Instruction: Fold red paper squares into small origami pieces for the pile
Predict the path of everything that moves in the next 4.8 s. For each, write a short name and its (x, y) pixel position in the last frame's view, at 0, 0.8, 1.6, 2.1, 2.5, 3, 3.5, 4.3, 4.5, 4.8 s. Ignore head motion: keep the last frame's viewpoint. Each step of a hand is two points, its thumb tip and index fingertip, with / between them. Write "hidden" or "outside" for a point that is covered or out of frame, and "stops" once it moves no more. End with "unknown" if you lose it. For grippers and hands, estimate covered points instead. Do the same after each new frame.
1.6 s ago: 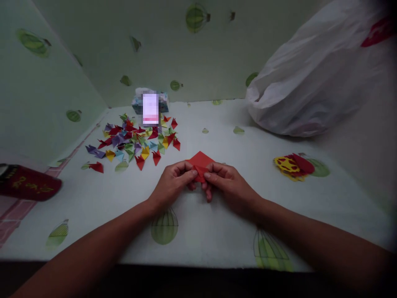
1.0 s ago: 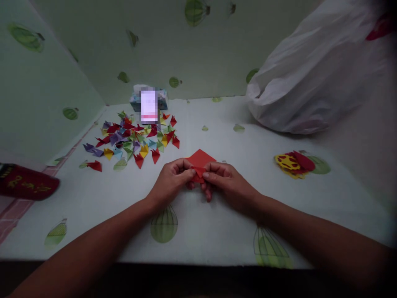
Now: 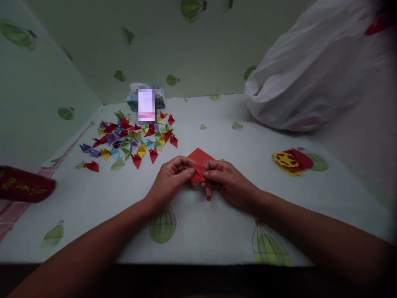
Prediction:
left hand: (198, 170)/(195, 168) (199, 173)/(196, 169) (197, 173)/(195, 172) (200, 173)/(195, 173) (199, 171)/(193, 172) (199, 173)/(199, 173) (199, 173)/(198, 175) (203, 176)/(199, 175) (199, 174)/(198, 174) (197, 172)/(198, 174)

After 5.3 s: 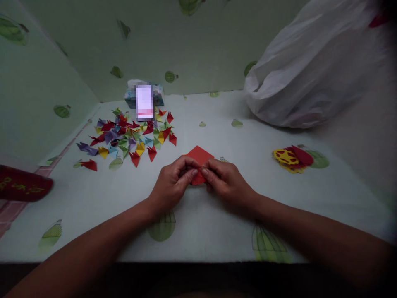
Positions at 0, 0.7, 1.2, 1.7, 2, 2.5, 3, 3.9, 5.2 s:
left hand: (196, 171)/(198, 170) (201, 169)/(197, 168) (200, 173)/(194, 178) (202, 171)/(200, 176) (203, 172)/(200, 178) (203, 171)/(198, 179) (202, 171)/(197, 179) (198, 168)/(194, 177) (195, 161)/(193, 174)
right hand: (202, 170)/(209, 183) (203, 162)/(209, 172) (198, 169)/(204, 176) (202, 165)/(208, 173) (201, 165)/(207, 173) (200, 166)/(205, 176) (200, 166)/(206, 177) (195, 174)/(205, 178) (196, 175)/(204, 180)

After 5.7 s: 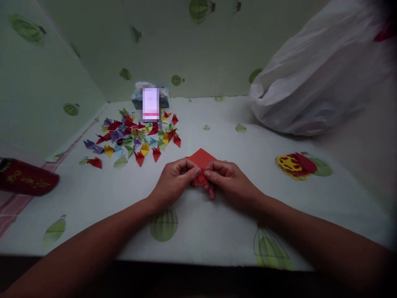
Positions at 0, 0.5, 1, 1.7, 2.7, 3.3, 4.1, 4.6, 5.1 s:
left hand: (203, 169)/(198, 176) (203, 167)/(199, 175) (205, 170)/(199, 179) (205, 171)/(198, 177) (204, 170)/(195, 169) (206, 170)/(201, 177) (205, 171)/(200, 178) (208, 182)/(201, 186) (209, 181)/(204, 186)
right hand: (200, 173)/(207, 181) (202, 171)/(208, 180) (202, 172)/(209, 180) (205, 171)/(210, 176) (207, 170)/(203, 163) (204, 167)/(211, 176) (204, 171)/(211, 179) stops

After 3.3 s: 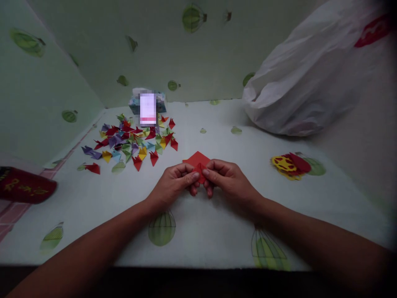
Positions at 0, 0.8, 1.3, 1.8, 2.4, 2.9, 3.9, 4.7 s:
left hand: (202, 173)/(198, 180) (201, 174)/(196, 181) (205, 185)/(197, 189) (205, 183)/(201, 189) (201, 173)/(196, 179) (203, 174)/(196, 181) (199, 163)/(198, 177) (201, 168)/(198, 178)
right hand: (200, 170)/(206, 179) (199, 174)/(207, 182) (197, 179)/(205, 185) (197, 175)/(207, 184) (201, 168)/(208, 180) (200, 170)/(207, 181) (204, 166)/(210, 176) (201, 169)/(208, 180)

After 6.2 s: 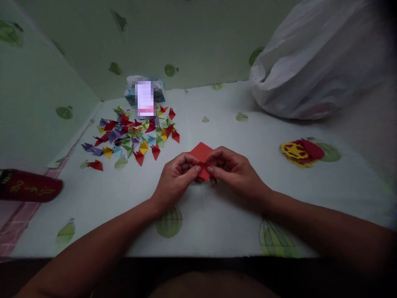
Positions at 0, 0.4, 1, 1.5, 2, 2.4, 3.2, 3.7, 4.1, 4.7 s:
right hand: (206, 169)/(209, 168) (208, 170)/(207, 170) (204, 169)/(207, 171) (205, 167)/(210, 171) (205, 170)/(209, 173) (211, 158)/(210, 171) (209, 165)/(215, 176) (205, 167)/(212, 176) (205, 163)/(213, 172) (209, 160)/(217, 168)

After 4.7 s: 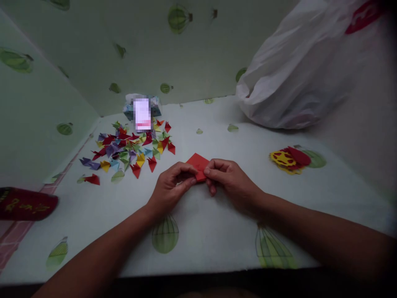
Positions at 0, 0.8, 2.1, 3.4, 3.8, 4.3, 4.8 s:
left hand: (197, 179)/(197, 174) (197, 179)/(194, 180) (195, 175)/(194, 172) (194, 174)/(190, 170) (192, 170)/(193, 171) (197, 174)/(193, 183) (198, 174)/(193, 184)
right hand: (202, 171)/(210, 178) (200, 175)/(207, 182) (197, 179)/(203, 183) (197, 176)/(204, 183) (199, 176)/(205, 182) (197, 177)/(205, 185) (195, 182)/(204, 187)

